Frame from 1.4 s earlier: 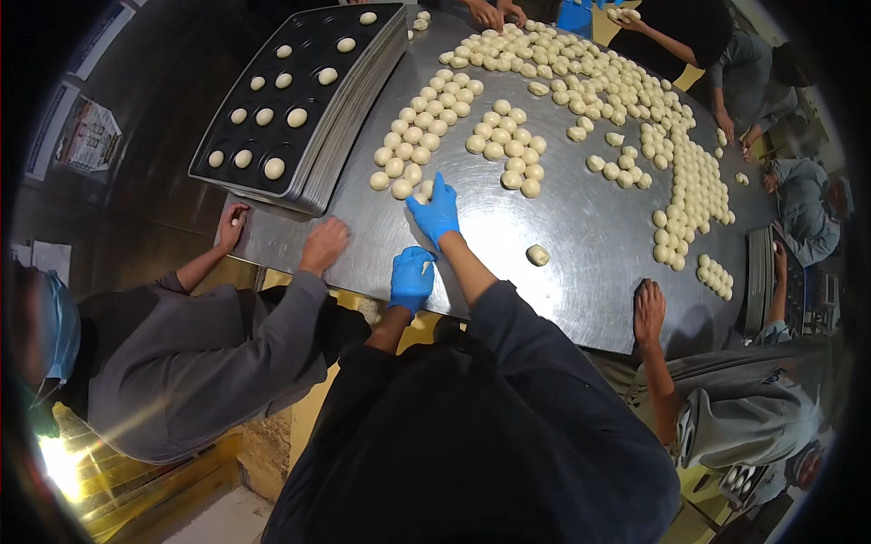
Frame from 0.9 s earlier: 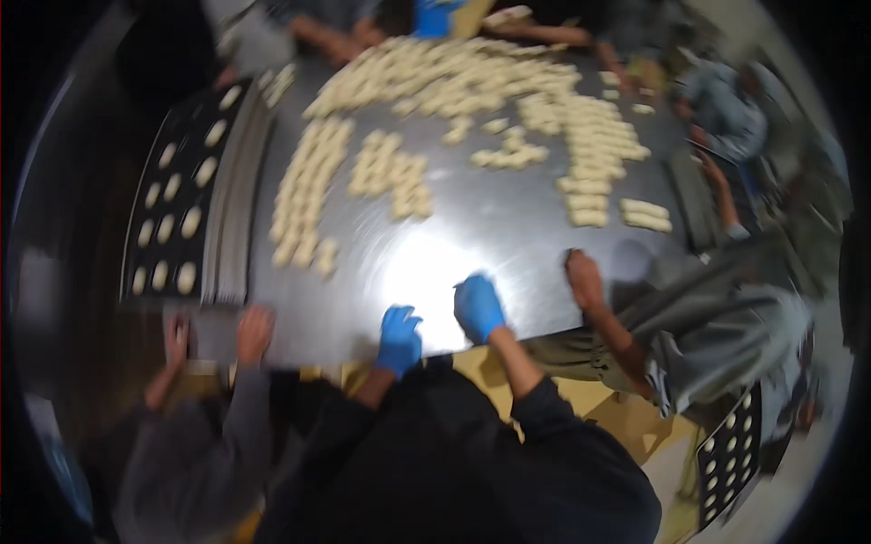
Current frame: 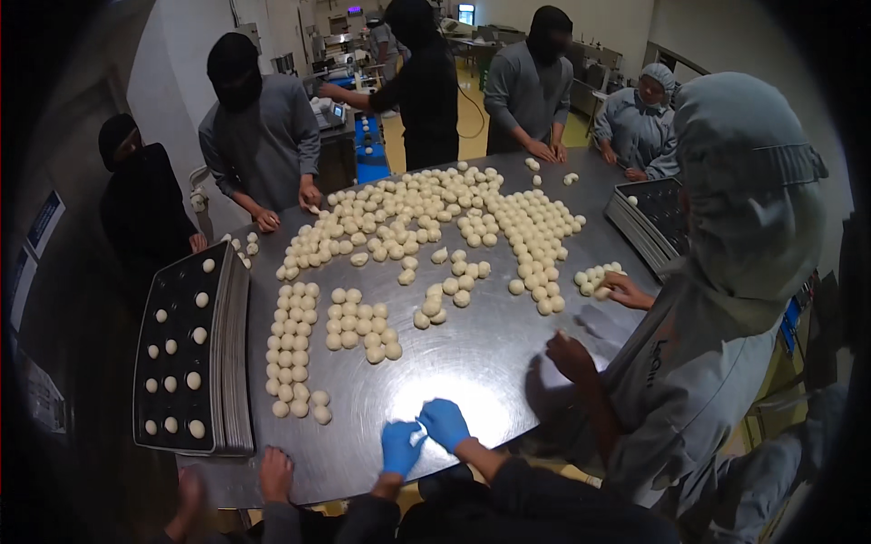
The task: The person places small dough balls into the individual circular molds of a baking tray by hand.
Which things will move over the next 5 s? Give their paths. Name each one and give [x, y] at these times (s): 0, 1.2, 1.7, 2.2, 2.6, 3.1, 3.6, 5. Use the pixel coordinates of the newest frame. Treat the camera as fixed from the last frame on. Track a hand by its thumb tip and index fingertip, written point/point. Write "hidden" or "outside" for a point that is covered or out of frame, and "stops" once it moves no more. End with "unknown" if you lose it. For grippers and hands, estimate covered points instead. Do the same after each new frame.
small white dough ball: [412, 438] [370, 453] [409, 445] [381, 435] [374, 447] [399, 462] [390, 431] hidden
small white dough ball: [435, 420] [464, 418] [434, 431] [458, 410] [469, 414] [446, 445] [445, 405] [439, 412]
left hand: [419, 433]/[414, 435] [391, 451]/[387, 451] [417, 438]/[411, 438] [399, 434]/[395, 435] [393, 451]/[386, 452] [405, 453]/[402, 455] [402, 437]/[397, 436] [407, 429]/[403, 428]
right hand: [427, 416]/[433, 418] [442, 422]/[450, 422] [425, 423]/[428, 424] [445, 417]/[449, 417] [453, 420]/[456, 421] [428, 438]/[433, 436] [431, 415]/[436, 415] [426, 413]/[427, 415]

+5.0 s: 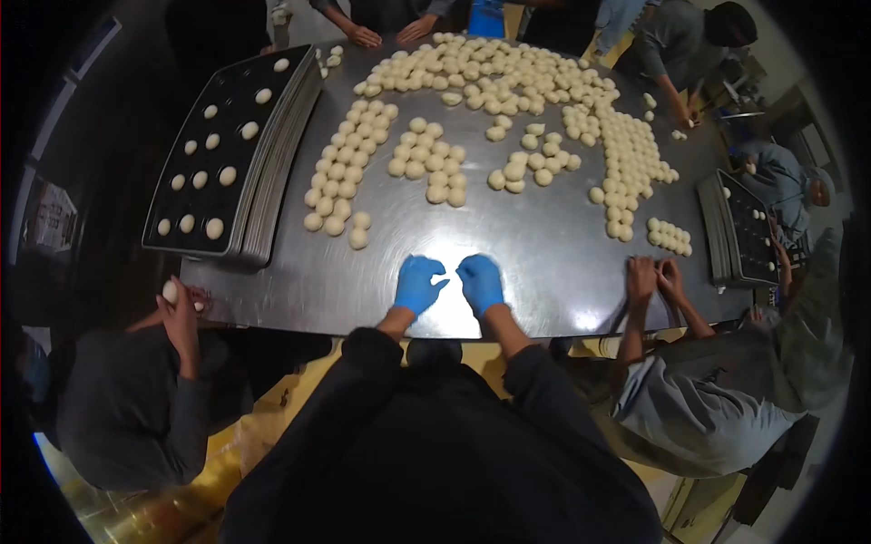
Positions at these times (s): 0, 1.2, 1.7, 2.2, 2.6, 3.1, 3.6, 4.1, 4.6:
small white dough ball: hidden [400, 287] [401, 298] [402, 299] [408, 264] [372, 236] stops
small white dough ball: [474, 277] [485, 284] [475, 300] [412, 292] [414, 245] [376, 218] stops
small white dough ball: [497, 180] [497, 180] [497, 180] [497, 180] [497, 180] [497, 180] [497, 180] [484, 195] [436, 270]
small white dough ball: hidden hidden hidden hidden hidden [510, 184] [510, 179] [568, 166] [567, 218]
oval white dough ball: hidden hidden hidden hidden hidden [510, 169] [528, 162] [548, 153] [494, 189]
left hand: [434, 284]/[430, 281] [415, 292]/[412, 290] [386, 305]/[374, 288] [389, 323]/[383, 299] [391, 334]/[384, 305] [387, 338]/[382, 307] [424, 312]/[422, 289] [486, 199]/[487, 192] [447, 277]/[451, 274]
right hand: [460, 274]/[459, 276] [471, 282]/[476, 284] [476, 309]/[474, 294] [409, 310]/[398, 292] [411, 244]/[420, 238] [377, 232]/[403, 214] [505, 188]/[509, 173] [535, 165]/[550, 169] [551, 217]/[553, 212]

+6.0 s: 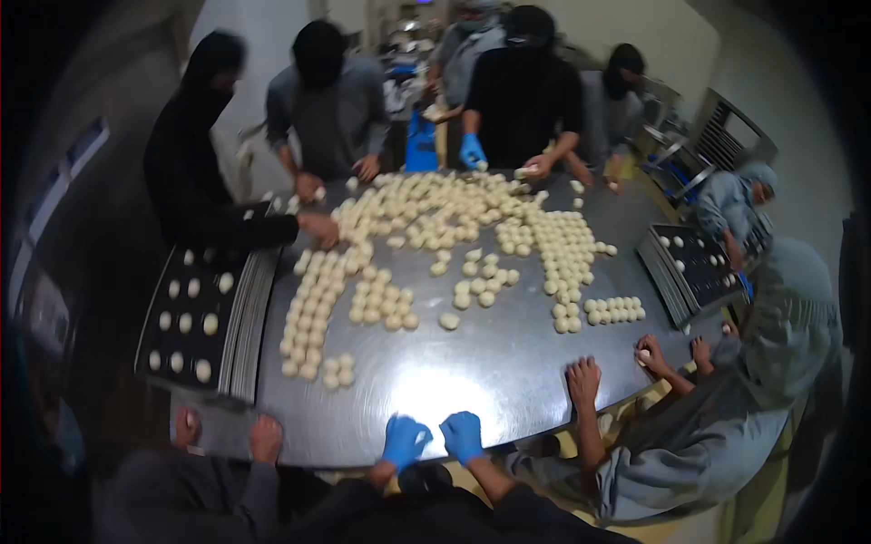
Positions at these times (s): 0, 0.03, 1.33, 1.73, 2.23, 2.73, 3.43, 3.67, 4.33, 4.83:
small white dough ball: [415, 437] [423, 420] [395, 445] [409, 437] [400, 401] [409, 436] [397, 434] [391, 412] [387, 410] [403, 436]
small white dough ball: [457, 432] [455, 418] [473, 436] [461, 431] [466, 397] [478, 427] [468, 428] [477, 404] [468, 398] [452, 427]
left hand: [419, 428]/[412, 429] [426, 420]/[419, 420] [408, 432]/[403, 429] [422, 430]/[418, 428] [417, 411]/[411, 406] [417, 430]/[414, 432] [412, 426]/[411, 426] [401, 413]/[397, 411] [400, 416]/[394, 414] [413, 420]/[409, 421]
right hand: [449, 413]/[454, 415] [446, 405]/[451, 408] [455, 418]/[458, 419] [453, 418]/[454, 419] [455, 398]/[459, 400] [457, 418]/[460, 421] [451, 417]/[457, 418] [462, 399]/[468, 399] [448, 402]/[454, 401] [437, 417]/[440, 417]

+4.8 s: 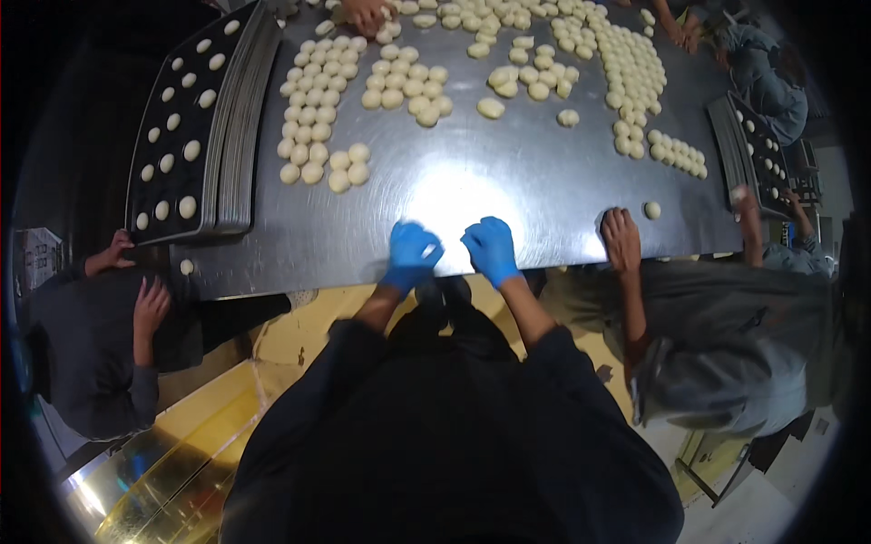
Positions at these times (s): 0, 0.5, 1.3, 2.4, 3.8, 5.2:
small white dough ball: [425, 249] [417, 214] [407, 235] [378, 174] stops
small white dough ball: [483, 242] [489, 202] [421, 226] [377, 153] stops
oval white dough ball: [491, 107] [491, 107] [491, 107] [519, 147] [522, 223] [521, 234]
small white dough ball: hidden [505, 89] [505, 89] [506, 73] [411, 223] [420, 226]
left hand: [437, 229]/[432, 230] [431, 222]/[428, 220] [362, 260]/[355, 250] [501, 92]/[482, 74] [431, 230]/[424, 225] [431, 240]/[425, 239]
right hand: [466, 227]/[470, 228] [470, 207]/[475, 203] [417, 245]/[413, 233] [513, 148]/[520, 141] [501, 221]/[508, 226] [493, 226]/[496, 233]

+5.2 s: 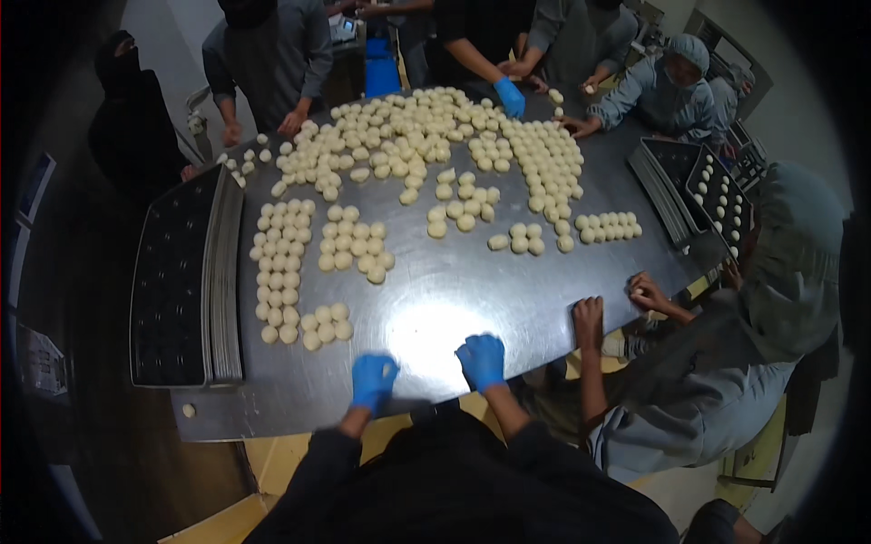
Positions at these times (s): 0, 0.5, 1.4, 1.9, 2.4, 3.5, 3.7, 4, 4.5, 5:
oval white dough ball: [475, 356] [430, 360] [463, 364] [434, 339] [468, 349] [445, 362] [456, 328] [441, 322] [460, 351] [438, 353]
small white dough ball: [385, 370] [402, 366] [376, 388] [397, 355] [373, 376] [397, 380] [382, 351] [394, 340] [385, 371] [384, 364]
left hand: [400, 377]/[394, 377] [412, 361]/[408, 360] [399, 376]/[393, 376] [403, 356]/[399, 356] [392, 372]/[385, 372] [402, 365]/[396, 366] [395, 355]/[391, 356] [401, 344]/[395, 345] [400, 363]/[396, 362] [343, 361]/[350, 361]
right hand: [452, 353]/[456, 359] [426, 348]/[430, 352] [439, 348]/[444, 350] [423, 337]/[428, 338] [439, 350]/[442, 351] [425, 351]/[429, 352] [435, 334]/[440, 335] [425, 329]/[430, 329] [446, 346]/[448, 344] [432, 357]/[426, 355]

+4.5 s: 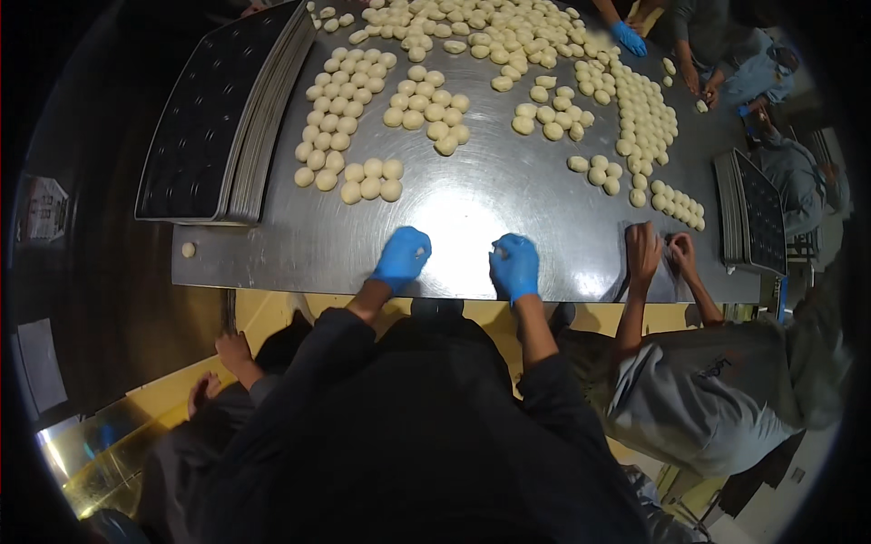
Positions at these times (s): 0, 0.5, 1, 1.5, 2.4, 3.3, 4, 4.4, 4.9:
oval white dough ball: [505, 256] [484, 249] [437, 232] [411, 172] stops
small white dough ball: [418, 252] [420, 244] [421, 240] [410, 192] stops
small white dough ball: hidden hidden hidden hidden [446, 146] [446, 256] [402, 291] [425, 267] [398, 267]
small white dough ball: [523, 125] [523, 125] [523, 125] [523, 125] [523, 125] [519, 152] [492, 286] [459, 265] [510, 274]
left hand: [436, 248]/[433, 246] [378, 228]/[384, 230] [389, 246]/[391, 249] [418, 261]/[413, 265] [434, 262]/[429, 261] [461, 249]/[456, 238] [422, 279]/[418, 282] [434, 261]/[432, 262] [413, 271]/[410, 275]
right hand: [489, 247]/[492, 246] [473, 252]/[467, 248] [423, 241]/[424, 228] [445, 191]/[456, 181] [444, 143]/[458, 122] [515, 156]/[519, 167] [473, 270]/[478, 274] [441, 257]/[444, 260] [485, 274]/[487, 276]

